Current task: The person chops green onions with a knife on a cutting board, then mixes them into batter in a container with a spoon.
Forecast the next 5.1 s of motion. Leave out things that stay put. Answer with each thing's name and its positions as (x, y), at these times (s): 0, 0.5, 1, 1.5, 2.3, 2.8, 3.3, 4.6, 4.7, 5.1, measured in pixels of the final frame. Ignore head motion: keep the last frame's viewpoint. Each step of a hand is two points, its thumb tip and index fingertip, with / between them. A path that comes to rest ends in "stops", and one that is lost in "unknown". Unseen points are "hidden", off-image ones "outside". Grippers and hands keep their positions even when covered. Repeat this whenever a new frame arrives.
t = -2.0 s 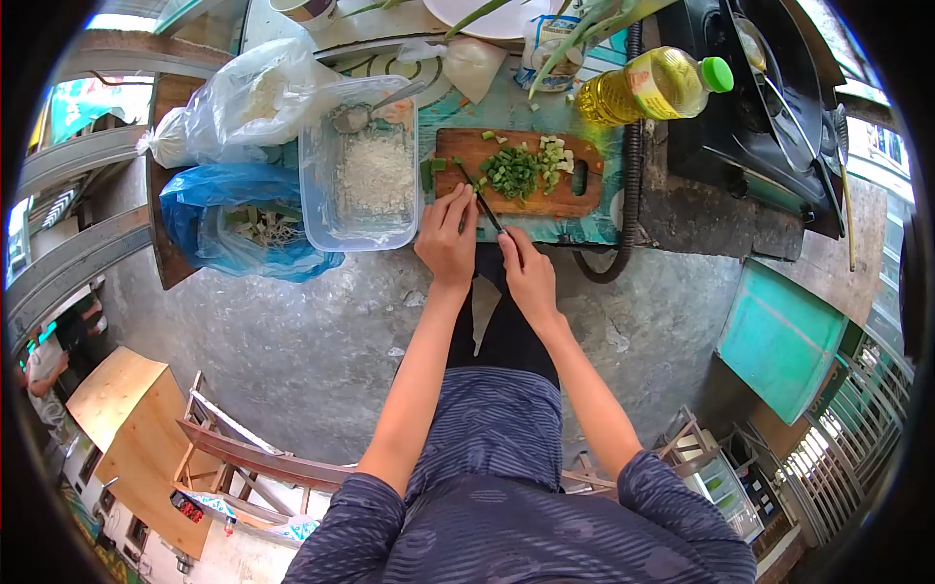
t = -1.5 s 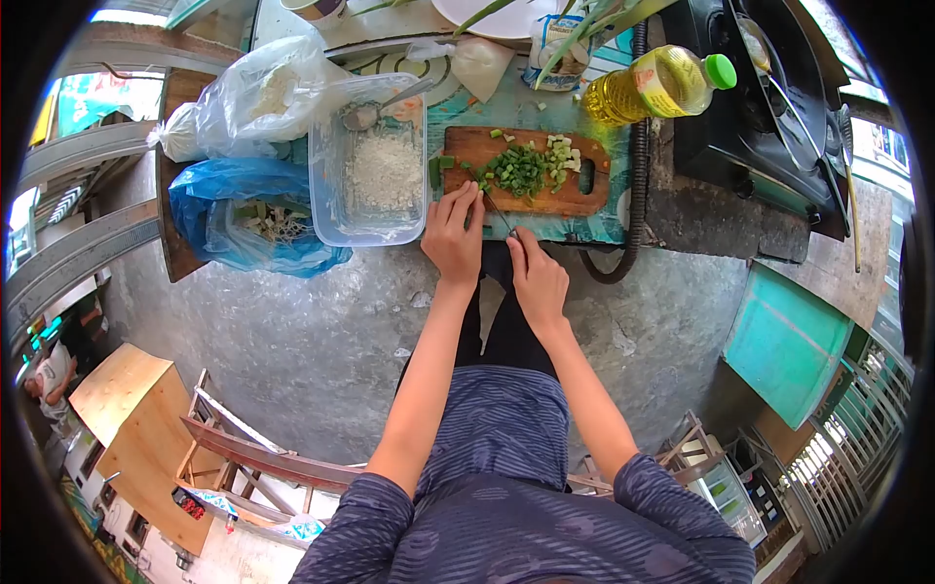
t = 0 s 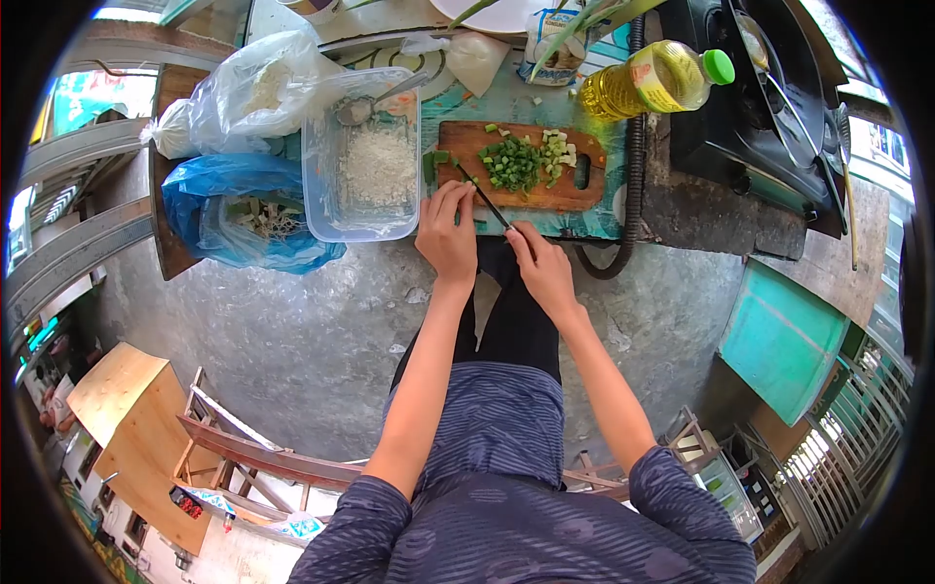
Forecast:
kitchen knife: (497, 215) (494, 211) (506, 218) (497, 219) (496, 221) (489, 218) (490, 221) (506, 198) (505, 197) (487, 192)
left hand: (470, 191)/(466, 189) (469, 191)/(467, 189) (469, 192)/(468, 187) (464, 195)/(462, 188) (462, 195)/(459, 192) (462, 196)/(458, 195) (462, 195)/(461, 197) (462, 193)/(437, 166) stops
right hand: (513, 235)/(513, 230) (511, 238)/(516, 230) (523, 246)/(524, 238) (519, 244)/(516, 240) (513, 246)/(512, 243) (506, 242)/(509, 238) (501, 242)/(507, 234) (519, 229)/(513, 232) (519, 228)/(513, 230) (503, 219)/(497, 219)

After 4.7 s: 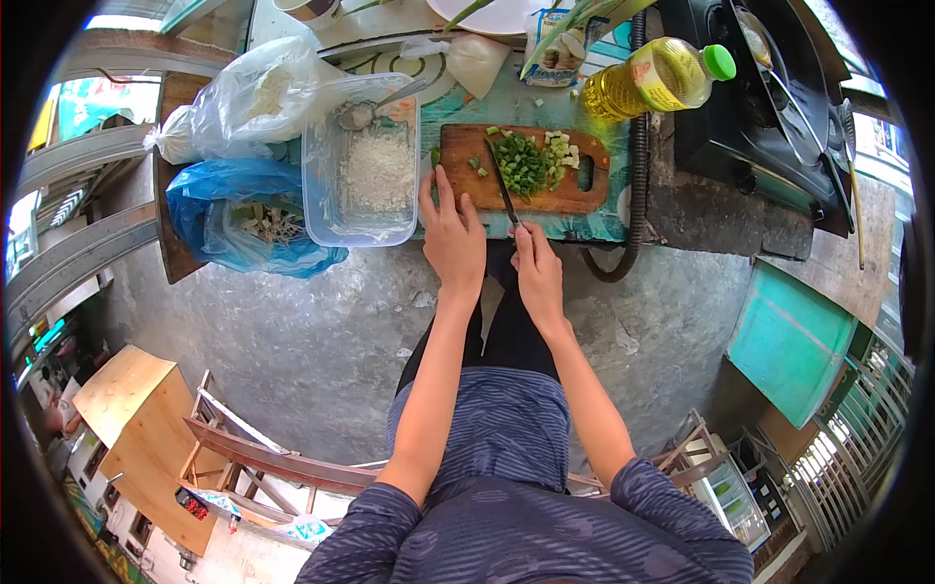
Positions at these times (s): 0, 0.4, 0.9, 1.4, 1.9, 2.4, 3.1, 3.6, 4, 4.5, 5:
kitchen knife: (507, 200) (489, 195) (483, 182) (510, 187) (522, 194) (533, 210) (512, 232) (514, 236) (510, 234) stops
short green onion leaf piece: (435, 158) (435, 158) (433, 160) (463, 172) stops
left hand: (465, 196)/(440, 169) (472, 194)/(440, 167) (469, 190)/(434, 160) (491, 187)/(466, 162) (478, 165)/(445, 150) (482, 199)/(482, 191) (482, 198)/(480, 191) stops
right hand: (521, 231)/(515, 233) (505, 222)/(499, 222) (503, 208)/(496, 208) (526, 214)/(518, 214) (538, 222)/(529, 225) (548, 241)/(541, 241) (532, 261)/(527, 257) (531, 266)/(531, 257) (526, 262)/(524, 257) (522, 259)/(519, 257) (518, 255)/(523, 247)

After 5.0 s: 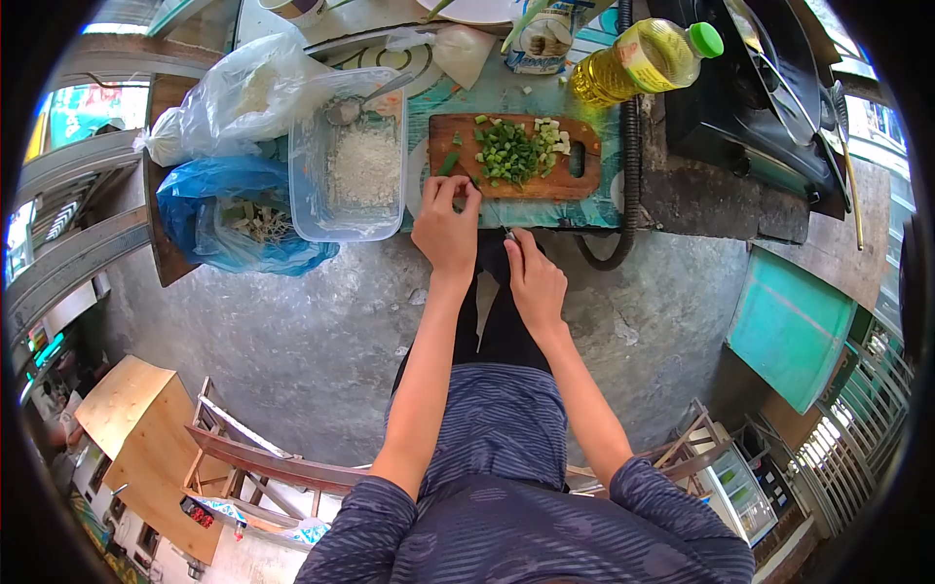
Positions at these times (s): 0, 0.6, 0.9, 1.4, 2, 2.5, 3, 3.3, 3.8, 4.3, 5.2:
kitchen knife: (500, 219) (525, 208) (527, 210) (531, 209) (499, 219) (494, 215) (514, 219) (517, 213) (516, 205) (536, 206) (497, 191)
short green onion leaf piece: (449, 162) (449, 162) (449, 162) (449, 162) (449, 162) (449, 162) (449, 162) (449, 162) (458, 160) (472, 208) (475, 191)
left hand: (468, 186)/(466, 185) (474, 148)/(477, 136) (483, 147)/(481, 135) (481, 149)/(477, 143) (466, 188)/(461, 186) (469, 186)/(466, 186) (473, 184)/(468, 186) (488, 172)/(486, 163) (458, 168)/(446, 151) (467, 192)/(460, 177) (467, 176)/(461, 174)
right hand: (511, 244)/(516, 235) (537, 236)/(534, 231) (538, 237)/(535, 232) (545, 237)/(541, 232) (516, 246)/(514, 244) (508, 241)/(512, 233) (525, 243)/(528, 238) (531, 242)/(528, 239) (533, 234)/(524, 231) (545, 233)/(539, 227) (517, 214)/(516, 208)

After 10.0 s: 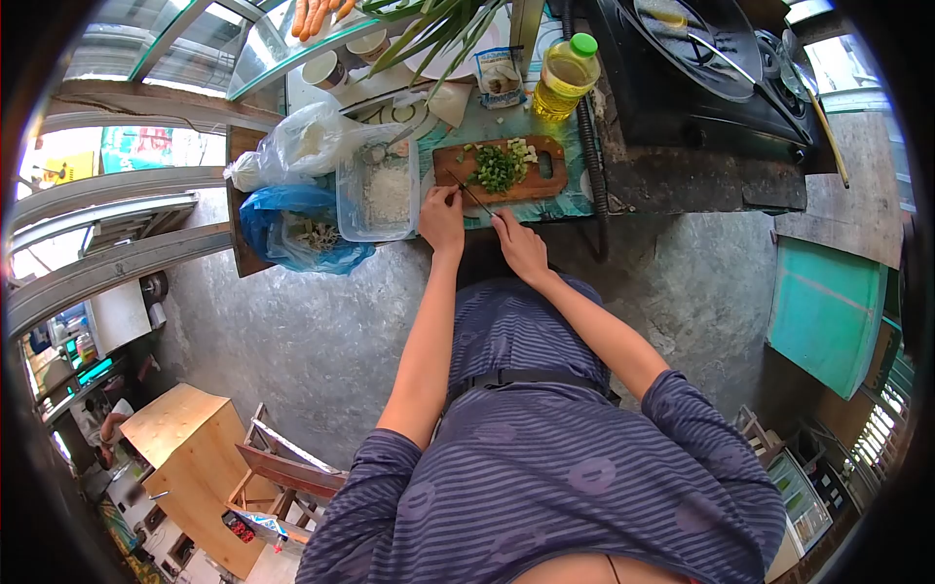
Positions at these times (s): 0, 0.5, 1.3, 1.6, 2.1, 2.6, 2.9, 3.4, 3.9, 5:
kitchen knife: (485, 207) (486, 208) (486, 204) (487, 203) (485, 209) (482, 209) (488, 213) (489, 208) (480, 210) (513, 199)
left hand: (458, 192)/(455, 189) (456, 192)/(453, 193) (458, 192)/(452, 192) (458, 192)/(452, 192) (457, 193)/(453, 193) (455, 194)/(452, 194) (456, 194)/(453, 194) (457, 194)/(452, 194) (456, 195)/(452, 197) (484, 170)/(493, 180)
right hand: (496, 219)/(499, 218) (497, 219)/(502, 218) (497, 221)/(504, 213) (497, 221)/(504, 212) (498, 222)/(499, 218) (491, 225)/(495, 219) (497, 228)/(502, 221) (500, 222)/(502, 217) (492, 223)/(494, 221) (528, 200)/(515, 219)

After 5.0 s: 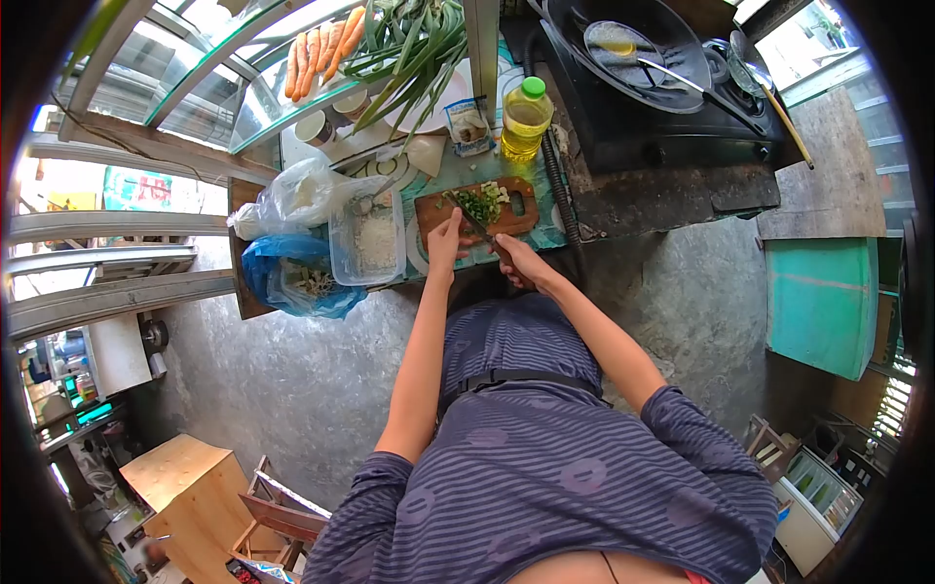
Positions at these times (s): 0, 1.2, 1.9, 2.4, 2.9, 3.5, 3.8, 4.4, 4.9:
kitchen knife: (488, 237) (568, 177) (576, 180) stops
wooden cutting board: (476, 215) (476, 215) (473, 214) (486, 212) (411, 208) (393, 214) (400, 213) (394, 217) (391, 217)
pile of chopped green onions: (479, 207) (479, 207) (479, 207) (493, 208) (413, 203) (387, 210) (388, 213) (341, 244) (350, 227)
left hand: (459, 212)/(469, 221) (441, 245)/(430, 236) (448, 242)/(411, 233) (446, 249)/(418, 234) (361, 271)/(347, 257) (350, 271)/(346, 257) (363, 265)/(353, 248) (400, 253)/(370, 228) (389, 250)/(368, 232)
right hand: (500, 235)/(491, 254) (568, 212)/(577, 182) (522, 208)/(539, 192) (544, 204)/(557, 189) (468, 188)/(485, 163) (439, 187)/(456, 159) (431, 193)/(448, 162) (420, 205)/(436, 180) (425, 201)/(445, 178)

